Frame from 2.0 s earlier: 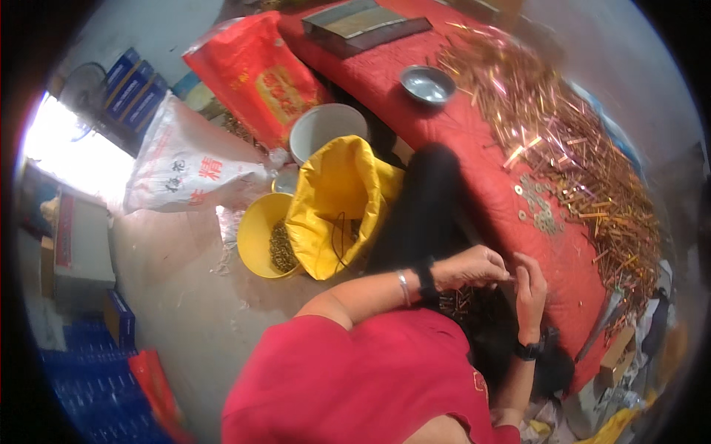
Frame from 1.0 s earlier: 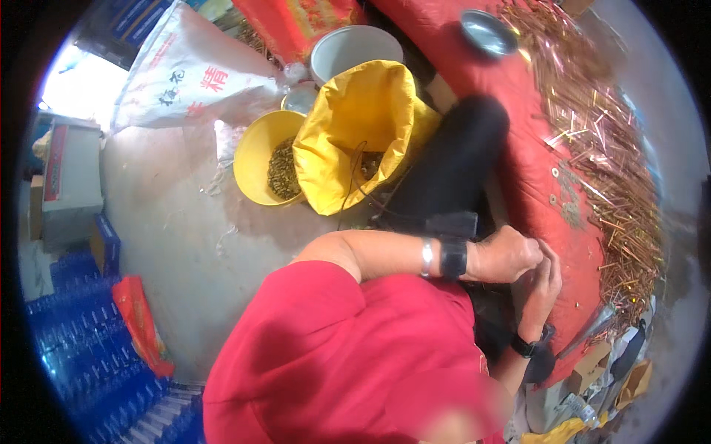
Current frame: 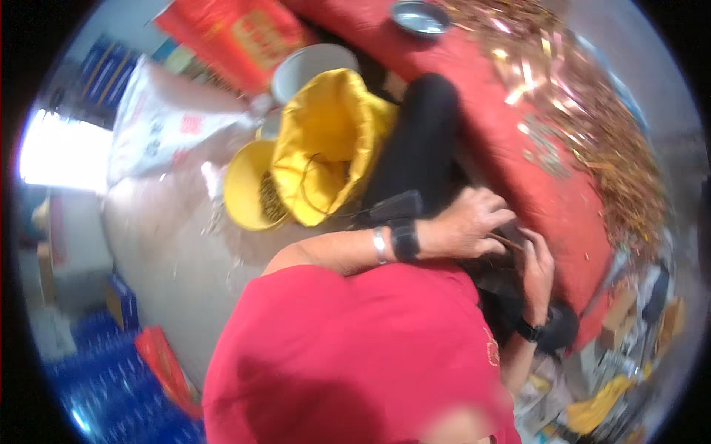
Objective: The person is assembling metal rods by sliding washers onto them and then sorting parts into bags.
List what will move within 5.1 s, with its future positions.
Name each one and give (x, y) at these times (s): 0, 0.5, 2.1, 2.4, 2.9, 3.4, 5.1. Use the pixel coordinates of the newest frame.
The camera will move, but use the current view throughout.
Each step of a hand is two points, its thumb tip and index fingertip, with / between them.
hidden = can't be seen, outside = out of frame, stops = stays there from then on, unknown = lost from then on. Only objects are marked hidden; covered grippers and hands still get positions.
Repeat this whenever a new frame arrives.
small steel bowl: (420, 18) (420, 18) (210, 195) (261, 176) (273, 180) hidden (377, 78)
left hand: (496, 249)/(511, 216) (148, 179)/(130, 160) (193, 214)/(184, 198) (252, 185)/(249, 177) (272, 191)/(269, 178) (291, 185)/(286, 187) (337, 61)/(358, 61)
right hand: (530, 240)/(523, 231) (498, 242)/(502, 238) (476, 255)/(478, 250) (483, 256)/(485, 248) (475, 257)/(477, 249) (474, 250)/(477, 245) (524, 199)/(540, 175)

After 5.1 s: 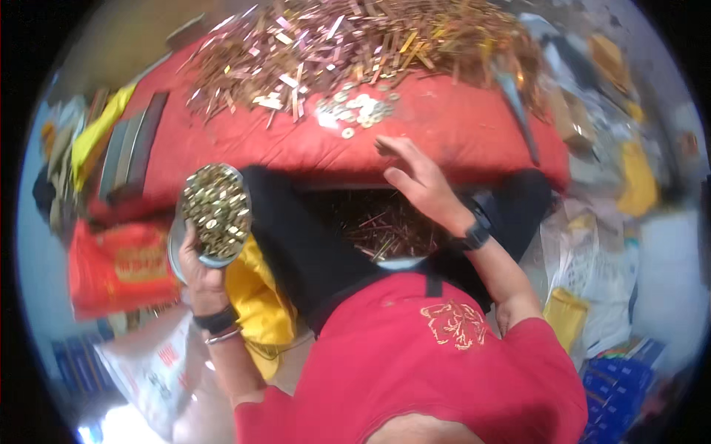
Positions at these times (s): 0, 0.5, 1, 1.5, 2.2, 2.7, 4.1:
small steel bowl: (213, 215) (417, 92) (459, 75) (471, 77) (421, 41) (339, 115) (213, 158)
batch of brass-coloured nuts: (217, 209) (426, 90) (441, 90) (456, 90) stops
left hand: (190, 219)/(203, 202) (399, 81)/(393, 79) (470, 82)/(444, 69) (484, 88)/(462, 64) (420, 30)/(398, 25) (291, 105)/(311, 97) (188, 177)/(200, 172)
right hand: (385, 174)/(382, 140) (432, 86)/(452, 72) (457, 83)/(468, 78) (478, 91)/(483, 89) (492, 75)/(494, 77) (434, 138)/(435, 125) (457, 109)/(457, 96)

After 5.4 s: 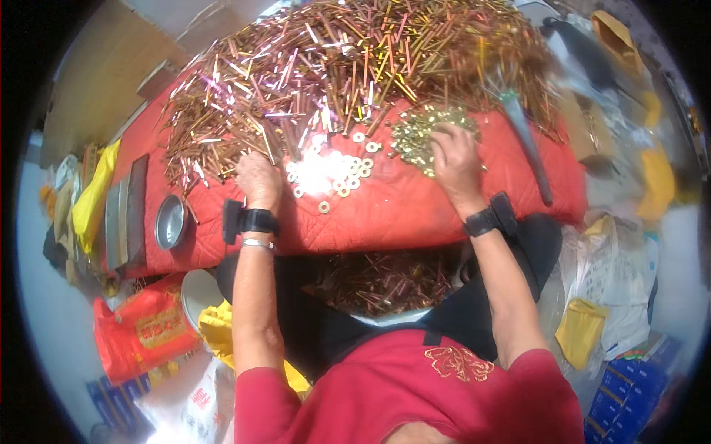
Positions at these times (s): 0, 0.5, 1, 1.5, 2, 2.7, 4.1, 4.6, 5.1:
handful of copper-coloured sleeves: hidden (264, 174) (300, 188) (315, 195) (317, 201) (321, 211) (320, 202) (323, 198) (327, 198)
sleeved expansion bolt: hidden hidden hidden hidden hidden hidden hidden (340, 176) (345, 192)
left hand: (265, 162)/(257, 160) (256, 154)/(258, 154) (288, 168)/(292, 163) (301, 169)/(306, 166) (307, 175)/(317, 169) (325, 180)/(334, 178) (316, 175)/(330, 170) (327, 180)/(345, 180) (339, 188)/(354, 194)
right hand: (434, 145)/(433, 135) (409, 94)/(407, 86) (400, 156)/(398, 150) (389, 142)/(385, 134) (380, 173)/(376, 170) (380, 174)/(376, 168) (386, 142)/(380, 136) (368, 157)/(361, 154) (364, 166)/(363, 162)

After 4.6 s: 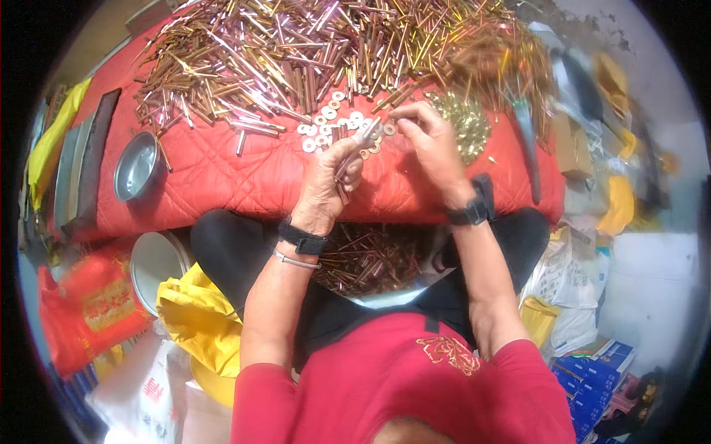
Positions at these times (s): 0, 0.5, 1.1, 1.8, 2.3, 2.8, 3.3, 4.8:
handful of copper-coloured sleeves: (340, 155) (351, 154) (361, 151) (362, 155) (367, 155) (368, 154) (372, 165) (390, 176)
sleeved expansion bolt: (366, 135) (376, 151) (391, 160) (389, 166) (397, 164) (395, 168) (406, 167) (418, 181)
left hand: (352, 136)/(368, 141) (370, 146)/(381, 156) (385, 156)/(388, 163) (386, 160)/(388, 167) (394, 167)/(389, 152) (394, 165)/(395, 171) (394, 176)/(392, 178) (408, 188)/(404, 189)
right hand: (400, 123)/(393, 118) (406, 128)/(405, 125) (411, 141)/(414, 145) (415, 148)/(417, 152) (413, 145)/(418, 157) (421, 158)/(419, 156) (426, 160)/(422, 166) (430, 168)/(433, 179)

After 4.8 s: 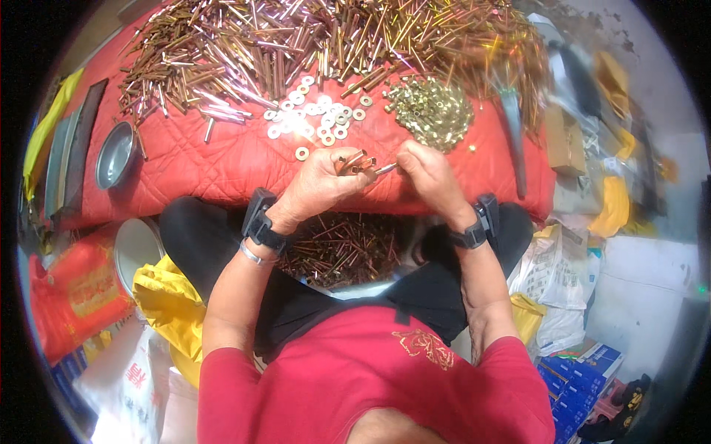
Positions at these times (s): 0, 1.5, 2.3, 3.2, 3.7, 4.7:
handful of copper-coloured sleeves: (353, 163) (343, 148) (332, 135) (336, 141) (339, 145) (314, 147)
sleeved expansion bolt: (384, 169) (377, 157) (361, 149) (362, 158) (363, 164) hidden
left hand: (372, 175)/(368, 177) (366, 158)/(368, 168) (355, 151)/(360, 147) (358, 152)/(362, 162) (363, 155)/(367, 163) (306, 117)/(318, 119)
right hand: (399, 155)/(404, 167) (392, 138)/(394, 141) (386, 125)/(389, 135) (388, 132)/(384, 119) (384, 132)/(380, 105) (361, 90)/(356, 86)

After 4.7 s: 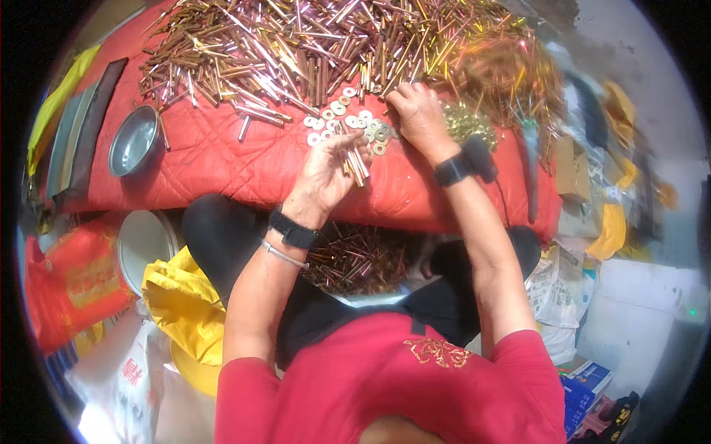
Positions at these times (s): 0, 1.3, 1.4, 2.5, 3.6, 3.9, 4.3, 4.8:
handful of copper-coloured sleeves: (353, 159) (338, 133) (336, 132) (336, 141) (375, 146) (382, 150) (383, 150) (377, 148)
sleeved expansion bolt: hidden (367, 133) (371, 134) (385, 150) (398, 166) (411, 168) (410, 169) (397, 170)
left hand: (348, 128)/(359, 132) (358, 128)/(362, 119) (355, 127)/(357, 117) (366, 134)/(365, 127) (401, 161)/(399, 167) (405, 169)/(401, 171) (404, 167)/(402, 170) (404, 161)/(403, 167)
right hand: (398, 108)/(394, 103) (406, 128)/(404, 124) (414, 137)/(408, 130) (419, 141)/(422, 129) (427, 147)/(425, 138) (427, 156)/(422, 160) (421, 144)/(419, 121) (422, 148)/(425, 119)

